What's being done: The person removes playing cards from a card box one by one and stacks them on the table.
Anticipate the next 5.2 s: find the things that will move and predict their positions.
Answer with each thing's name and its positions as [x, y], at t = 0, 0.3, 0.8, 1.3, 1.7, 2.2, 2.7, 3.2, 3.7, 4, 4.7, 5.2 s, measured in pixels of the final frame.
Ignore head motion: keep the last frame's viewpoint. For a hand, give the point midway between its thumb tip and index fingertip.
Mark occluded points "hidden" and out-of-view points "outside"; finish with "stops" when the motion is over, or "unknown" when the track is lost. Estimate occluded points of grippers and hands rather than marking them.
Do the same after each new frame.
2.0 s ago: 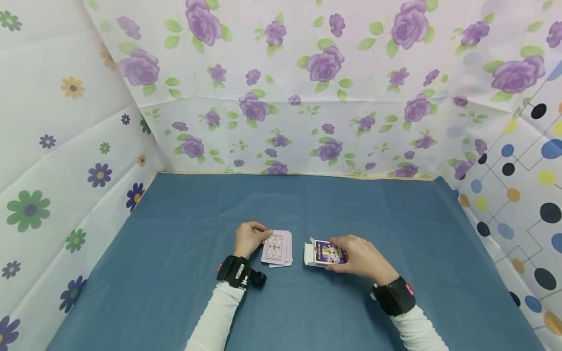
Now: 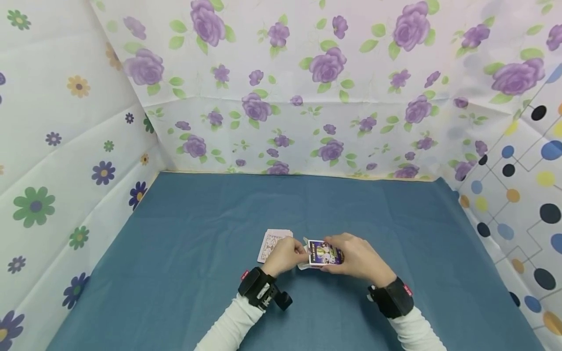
red-backed playing card: hidden hidden hidden [303, 252] [294, 245] [281, 238] [269, 243] [274, 244] [275, 244] [276, 244] [276, 239] [276, 239]
left hand: [303, 256] [303, 258] [302, 257] [301, 253] [286, 239] [269, 226] [261, 229] [261, 232] [263, 231] [263, 232] [266, 229] [304, 251]

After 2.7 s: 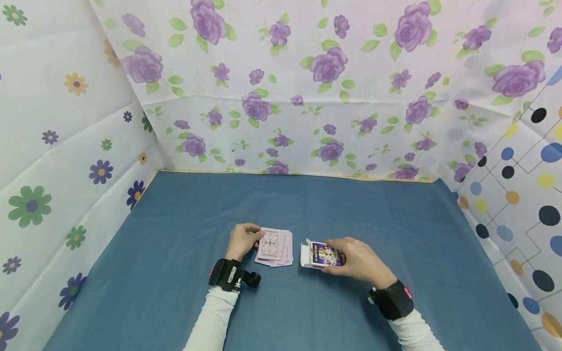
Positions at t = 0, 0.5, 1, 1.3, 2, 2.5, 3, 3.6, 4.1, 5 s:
red-backed playing card: hidden hidden hidden hidden hidden hidden hidden [308, 254] [296, 245] [275, 244]
left hand: [260, 230] [261, 232] [262, 231] [263, 232] [266, 230] [304, 252] [303, 257] [301, 257] [283, 237] [264, 230]

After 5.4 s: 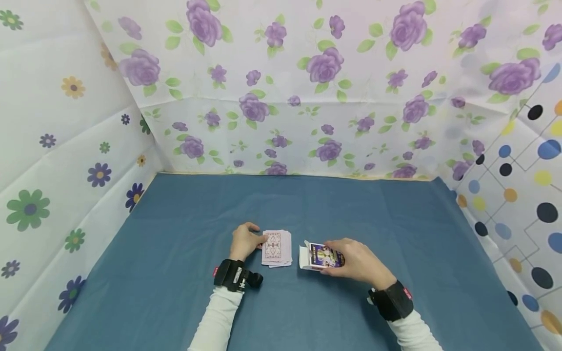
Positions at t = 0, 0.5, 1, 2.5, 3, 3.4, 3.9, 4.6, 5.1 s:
red-backed playing card: hidden hidden hidden [295, 242] [276, 230] [270, 237] stops
left hand: [261, 232] [271, 227] [302, 256] [283, 246] [264, 228] [260, 228] [261, 229] [266, 227] [299, 254]

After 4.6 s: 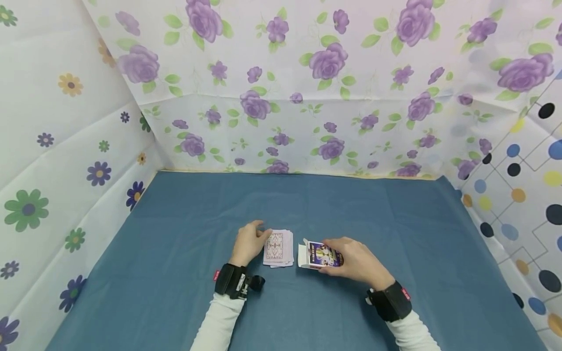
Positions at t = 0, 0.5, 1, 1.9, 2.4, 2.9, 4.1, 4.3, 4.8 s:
red-backed playing card: hidden hidden hidden [297, 254] [288, 250] [287, 240] [273, 246] stops
left hand: [268, 226] [301, 255] [298, 257] [292, 254] [279, 242] [274, 231] [264, 235] [265, 236] [268, 233]

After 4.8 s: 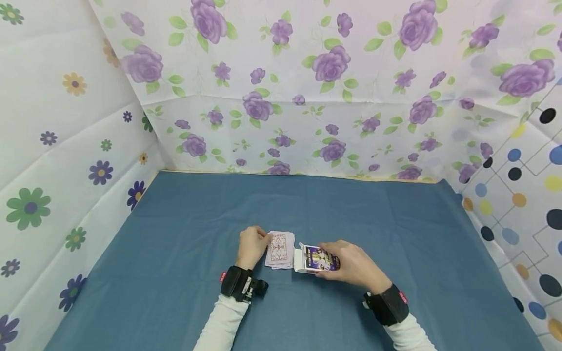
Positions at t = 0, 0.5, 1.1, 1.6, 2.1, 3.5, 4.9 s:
red-backed playing card: hidden hidden hidden [302, 255] [296, 255] [275, 247] hidden
left hand: [269, 234] [296, 257] [299, 260] [298, 262] [292, 255] [266, 227] [295, 250]

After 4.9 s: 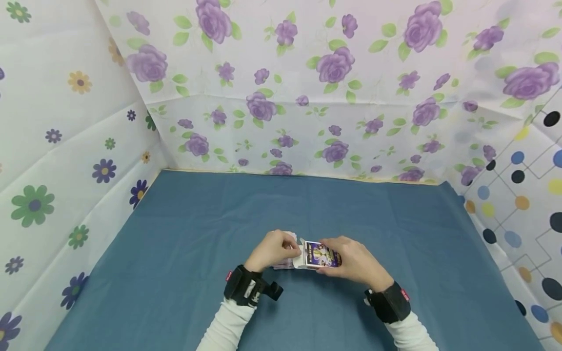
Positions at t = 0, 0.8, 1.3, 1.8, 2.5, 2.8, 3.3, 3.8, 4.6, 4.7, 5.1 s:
red-backed playing card: hidden [304, 254] [301, 256] [297, 255] [297, 254] [297, 253] [292, 246] [279, 225] [276, 247] stops
left hand: [297, 251] [301, 258] [294, 258] [291, 257] [287, 256] [289, 254] [273, 245] [263, 223] [268, 231] stops

